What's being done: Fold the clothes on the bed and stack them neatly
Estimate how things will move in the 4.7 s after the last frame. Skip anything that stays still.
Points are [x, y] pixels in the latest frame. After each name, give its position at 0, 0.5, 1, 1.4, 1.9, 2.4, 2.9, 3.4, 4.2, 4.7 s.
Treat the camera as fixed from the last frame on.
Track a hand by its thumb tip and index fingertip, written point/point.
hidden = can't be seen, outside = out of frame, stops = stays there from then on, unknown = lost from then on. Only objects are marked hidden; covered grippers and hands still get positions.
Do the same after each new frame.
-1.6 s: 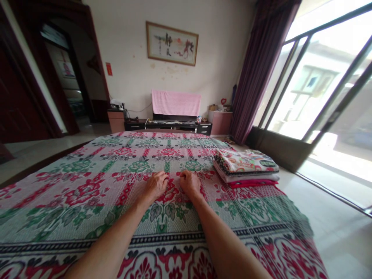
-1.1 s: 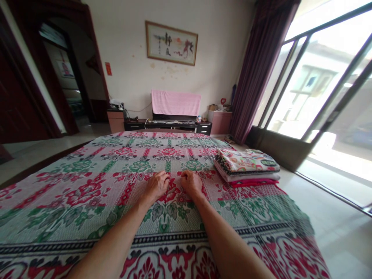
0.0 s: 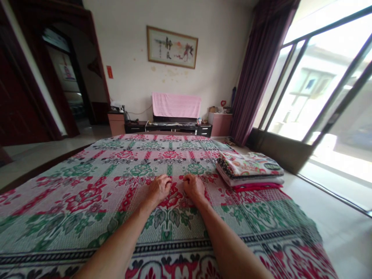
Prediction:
white garment with colorful print: [251, 164] [251, 164] [251, 164] [251, 164] [251, 164] [249, 165] [211, 162] [188, 176] [183, 190] [175, 179]
left hand: [169, 183]/[172, 183] [168, 183]/[172, 183] [166, 182]/[170, 182] [166, 182]/[169, 182] [166, 181]/[169, 182] [166, 182]/[169, 182] [165, 178]/[167, 175] [165, 174]/[167, 177] [176, 189]/[173, 190] [163, 172]/[163, 176]
right hand: [187, 181]/[183, 181] [188, 182]/[183, 181] [188, 182]/[183, 181] [188, 184]/[183, 182] [214, 165]/[216, 153] [229, 165]/[230, 163] [203, 162]/[197, 165] [178, 183]/[176, 191] [191, 178]/[190, 179] [188, 177]/[184, 176]

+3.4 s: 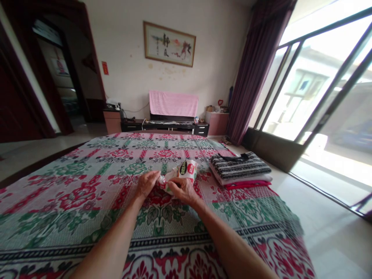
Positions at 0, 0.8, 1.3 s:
white garment with colorful print: [181, 174] [177, 188] [169, 177]
left hand: [159, 173]/[161, 175] [170, 187]/[167, 188] [157, 170]/[157, 174]
right hand: [171, 181]/[170, 188] [185, 176]/[184, 177] [181, 175]/[178, 175]

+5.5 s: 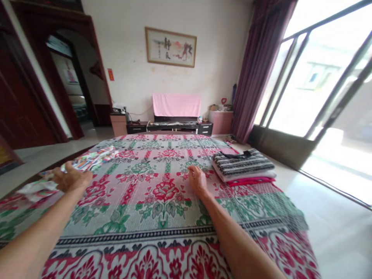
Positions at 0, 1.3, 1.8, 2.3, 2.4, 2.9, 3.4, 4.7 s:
black and white striped sweater: [243, 163] [241, 162] [184, 152] [154, 174] [156, 174] [160, 171] [158, 174] [154, 170]
light pink top: [244, 177] [267, 173] [211, 166] [164, 159] stops
red garment: [250, 182] [238, 181] [192, 168] [186, 161] stops
left hand: [104, 166]/[98, 161] [227, 176]/[223, 165] [171, 167]/[171, 157] unknown
right hand: [192, 171]/[187, 169] [243, 166]/[250, 166] [189, 162]/[188, 162] [176, 155]/[174, 156] [175, 160]/[174, 157] [177, 174]/[173, 169] [179, 170]/[176, 167] [184, 156]/[185, 152]

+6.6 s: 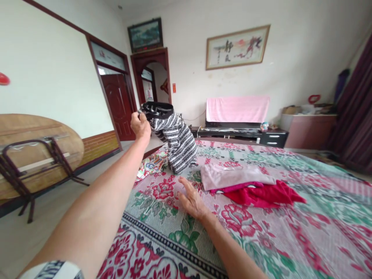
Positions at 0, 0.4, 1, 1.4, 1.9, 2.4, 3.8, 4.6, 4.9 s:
black and white striped sweater: [173, 137] [160, 164] [160, 163] [162, 162] [156, 166] [148, 170] [144, 176] stops
light pink top: [234, 175] [234, 175] [234, 175] [234, 175] [234, 175] [234, 175] [233, 175] [232, 183] [232, 184]
left hand: [142, 115]/[143, 114] [138, 166]/[138, 169] [156, 165]/[158, 159] [162, 167]/[155, 161] [160, 167]/[155, 158] [169, 165]/[167, 165] [208, 173]/[212, 172] [223, 208]/[218, 195] [218, 207]/[221, 203]
right hand: [181, 196]/[177, 183] [178, 201]/[174, 200] [185, 196]/[179, 196] [190, 194]/[185, 194] [183, 197]/[177, 191] [182, 197]/[178, 197] [225, 179]/[228, 167] [243, 196]/[242, 184] [240, 198]/[238, 182]

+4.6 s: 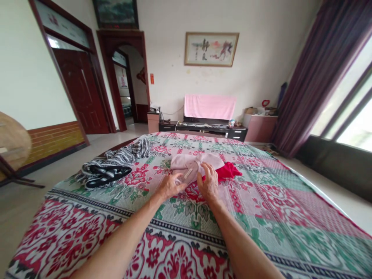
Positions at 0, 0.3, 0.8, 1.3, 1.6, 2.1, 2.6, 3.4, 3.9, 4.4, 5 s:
light pink top: [195, 166] [195, 166] [194, 167] [194, 168] [194, 167] [194, 169] [189, 166] [188, 136] [183, 143] [177, 149] [175, 162]
left hand: [186, 185]/[184, 176] [182, 185]/[186, 182] [174, 181]/[180, 172] [173, 177]/[176, 175] [176, 177]/[177, 178] [172, 172]/[175, 173] [172, 161]/[174, 163] [166, 122]/[165, 121] [164, 109]/[166, 112] [160, 120]/[161, 120] [172, 167]/[179, 157]
right hand: [200, 174]/[201, 165] [200, 176]/[199, 165] [207, 175]/[202, 168] [198, 175]/[200, 167] [198, 178]/[196, 172] [200, 174]/[200, 172] unknown

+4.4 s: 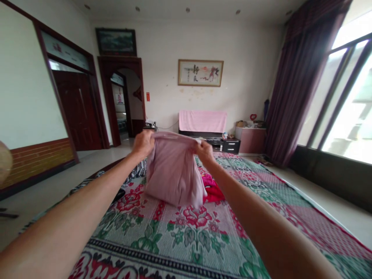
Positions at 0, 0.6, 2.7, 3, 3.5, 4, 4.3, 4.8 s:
light pink top: [174, 168] [172, 183] [127, 172] [124, 175] stops
magenta top with yellow collar: [207, 181] [207, 181] [207, 181] [207, 181] [193, 182] [182, 186] [183, 196] [183, 195]
left hand: [156, 140]/[157, 139] [169, 188]/[176, 177] [115, 189]/[116, 188] [156, 184]/[158, 182] [178, 191]/[177, 191] unknown

